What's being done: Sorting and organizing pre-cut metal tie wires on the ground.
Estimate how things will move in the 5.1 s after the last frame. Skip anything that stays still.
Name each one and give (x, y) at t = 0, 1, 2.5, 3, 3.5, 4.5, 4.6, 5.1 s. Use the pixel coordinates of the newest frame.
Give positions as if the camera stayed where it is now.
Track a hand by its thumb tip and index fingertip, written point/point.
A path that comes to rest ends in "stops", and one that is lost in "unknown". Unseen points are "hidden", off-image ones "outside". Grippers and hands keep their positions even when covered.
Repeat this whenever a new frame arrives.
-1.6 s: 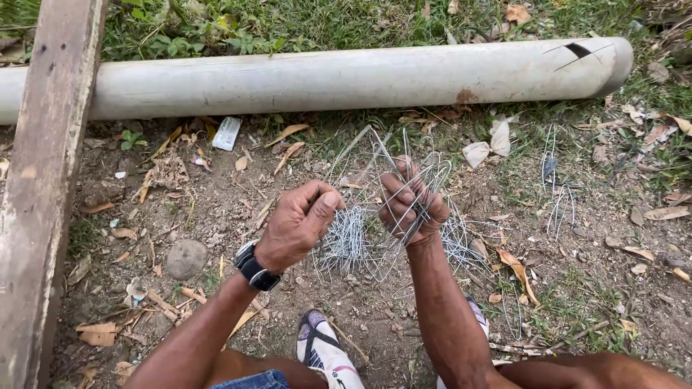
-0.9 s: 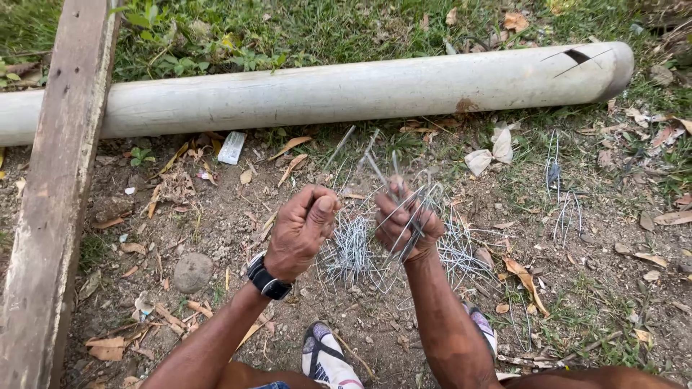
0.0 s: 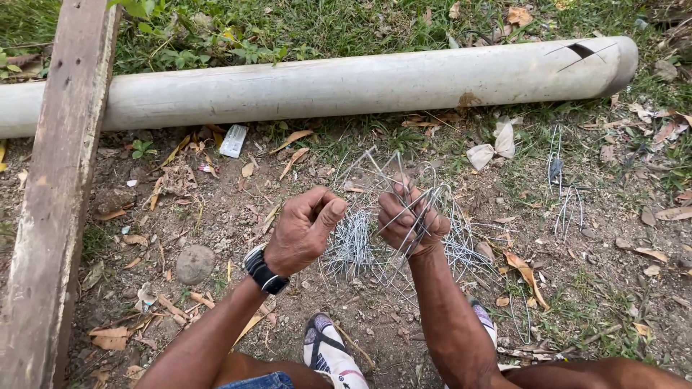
aligned bundle of bent tie wires: (339, 199) (269, 196) (332, 198) (289, 213) (347, 214) (344, 210) (338, 207) (337, 209)
loose bunch of bent tie wires: (414, 211) (408, 212) (421, 214) (420, 214) (430, 210) (422, 213) (421, 213) (411, 212)
left hand: (342, 202)/(340, 216) (239, 175)/(262, 190) (332, 197)/(330, 219) (269, 176)/(284, 194) (350, 219)/(339, 235) (342, 207)/(337, 228) (333, 200)/(331, 224) (331, 199)/(330, 229)
right hand: (436, 220)/(403, 185) (419, 219)/(389, 189) (444, 217)/(414, 191) (434, 216)/(405, 194) (450, 208)/(421, 182) (442, 210)/(410, 182) (437, 210)/(407, 183) (426, 205)/(395, 181)

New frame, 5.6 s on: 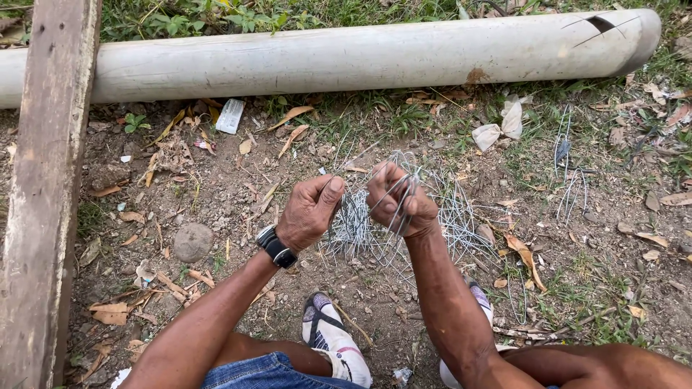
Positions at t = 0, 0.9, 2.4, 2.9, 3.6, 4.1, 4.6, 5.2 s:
aligned bundle of bent tie wires: (342, 184) (329, 188) (312, 183) (344, 192) (303, 175) (346, 194) (343, 189) (335, 192)
loose bunch of bent tie wires: (402, 197) (411, 177) (399, 166) (408, 166) (366, 183) (418, 164) (409, 172) (389, 181)
left hand: (338, 178)/(334, 208) (317, 170)/(324, 198) (290, 157)/(310, 185) (342, 181)/(339, 210) (281, 156)/(304, 180) (338, 183)/(338, 211) (337, 177)/(335, 207) (323, 168)/(333, 200)
right hand: (409, 205)/(380, 175) (410, 171)/(395, 155) (378, 163)/(381, 163) (386, 159)/(392, 160) (356, 184)/(360, 181) (390, 161)/(399, 162) (383, 167)/(389, 168) (367, 176)/(374, 177)

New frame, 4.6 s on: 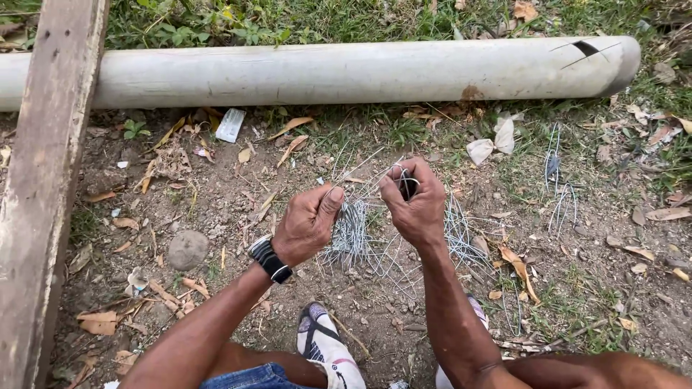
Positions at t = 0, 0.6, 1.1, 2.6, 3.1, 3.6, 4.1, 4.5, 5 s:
aligned bundle of bent tie wires: (342, 199) (335, 201) (325, 200) (308, 192) (340, 207) (342, 208) (316, 203) (338, 213) (261, 200)
loose bunch of bent tie wires: (407, 184) (387, 192) (397, 185) (365, 202) (404, 182) (392, 186) (389, 186) (394, 182) (369, 194)
left hand: (337, 187)/(334, 217) (324, 178)/(332, 209) (308, 178)/(320, 206) (280, 170)/(303, 194) (335, 199)/(331, 223) (334, 194)/(334, 221) (295, 181)/(308, 207) (333, 203)/(329, 227) (238, 183)/(258, 178)
right hand: (381, 179)/(387, 180) (366, 187)/(373, 188) (375, 182)/(380, 184) (347, 200)/(356, 202) (380, 182)/(385, 182) (365, 191)/(372, 190) (370, 191)/(375, 192) (377, 183)/(383, 184) (366, 194)/(369, 199)

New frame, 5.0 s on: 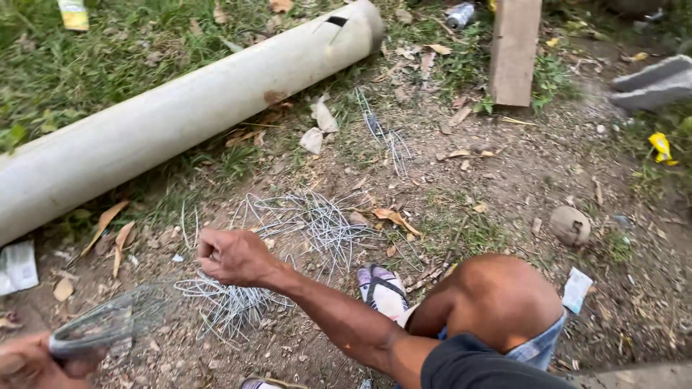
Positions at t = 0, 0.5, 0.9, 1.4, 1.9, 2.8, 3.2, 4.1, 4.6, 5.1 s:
aligned bundle of bent tie wires: (103, 326) (183, 306) (202, 297) (184, 296) (169, 305) (190, 323) (135, 346) (142, 291) (148, 281) (151, 281)
loose bunch of bent tie wires: (208, 251) (222, 242) (237, 233) (201, 261) (164, 285) hidden hidden hidden hidden hidden
thick bunch of bent tie wires: (232, 303) (232, 303) (232, 303) (232, 303) (232, 303) (232, 303) (232, 303) (224, 255) (228, 259) (220, 236)
left hand: (53, 332)/(83, 306) (150, 310)/(163, 317) (183, 296)/(186, 324) (162, 292)/(179, 317) (145, 305)/(163, 316) (161, 290)/(185, 300) (81, 299)/(121, 308) (122, 284)/(158, 300) (134, 282)/(155, 302) (139, 282)/(159, 304)
right hand: (206, 253)/(210, 256) (215, 205)/(215, 213) (232, 185)/(229, 198) (216, 213)/(209, 218) (168, 270)/(163, 263) (200, 212)/(192, 216) (214, 278)/(242, 253) (227, 260)/(216, 245) (234, 236)/(204, 246) (208, 242)/(208, 228)

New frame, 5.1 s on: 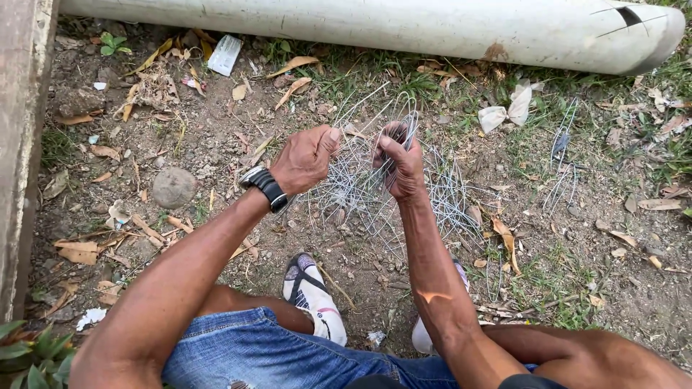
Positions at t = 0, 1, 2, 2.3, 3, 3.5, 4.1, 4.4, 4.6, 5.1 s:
aligned bundle of bent tie wires: (338, 134) (336, 133) (300, 127) (343, 145) (319, 147) (343, 143) (309, 136) (322, 153) (336, 156) (336, 144)
thick bunch of bent tie wires: (398, 140) (395, 136) (410, 135) (436, 127) (444, 135) (424, 145) (407, 149) (496, 131) (536, 134) (551, 145)
left hand: (333, 129)/(328, 155) (326, 119)/(329, 144) (292, 97)/(302, 129) (339, 132)/(330, 157) (315, 117)/(319, 147) (337, 118)/(338, 153) (297, 99)/(317, 134) (315, 118)/(321, 150) (335, 130)/(337, 163) (334, 129)/(328, 157)
right hand: (383, 138)/(388, 127) (361, 147)/(367, 135) (368, 151)/(373, 135) (382, 149)/(382, 127) (383, 147)/(384, 131) (372, 156)/(372, 140) (367, 158)/(365, 144) (415, 140)/(421, 125) (428, 146)/(436, 126) (429, 155)/(435, 137)

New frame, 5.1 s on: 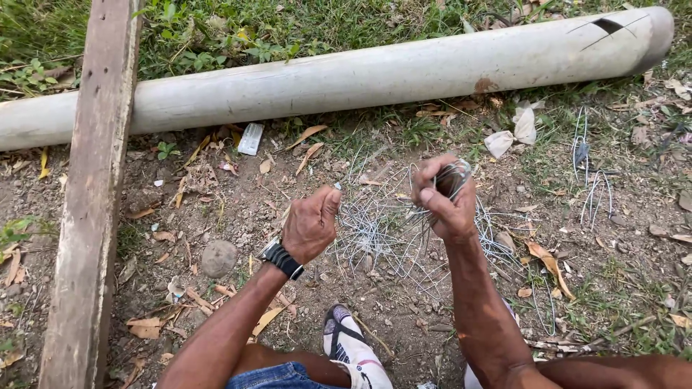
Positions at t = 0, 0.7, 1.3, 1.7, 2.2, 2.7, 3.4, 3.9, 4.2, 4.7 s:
aligned bundle of bent tie wires: (337, 199) (306, 202) (359, 219) (360, 216) (359, 217) (355, 217) (349, 220) (355, 219) (355, 217) (297, 207)
thick bunch of bent tie wires: (450, 182) (415, 188) (433, 183) (433, 186) (423, 189) (416, 190) (418, 179) (409, 187) (405, 190) (377, 203)
left hand: (333, 186)/(333, 211) (289, 173)/(306, 196) (354, 206)/(348, 230) (353, 205)/(347, 228) (354, 202)/(351, 228) (347, 197)/(351, 223) (342, 201)/(346, 226) (351, 201)/(350, 228) (349, 199)/(352, 225) (278, 172)/(302, 195)
right hand: (421, 194)/(424, 177) (393, 205)/(395, 189) (409, 199)/(412, 168) (405, 199)/(410, 169) (395, 200)/(399, 177) (407, 195)/(397, 187) (399, 181)/(402, 183) (386, 190)/(391, 193) (382, 193)/(386, 194) (360, 207)/(361, 204)

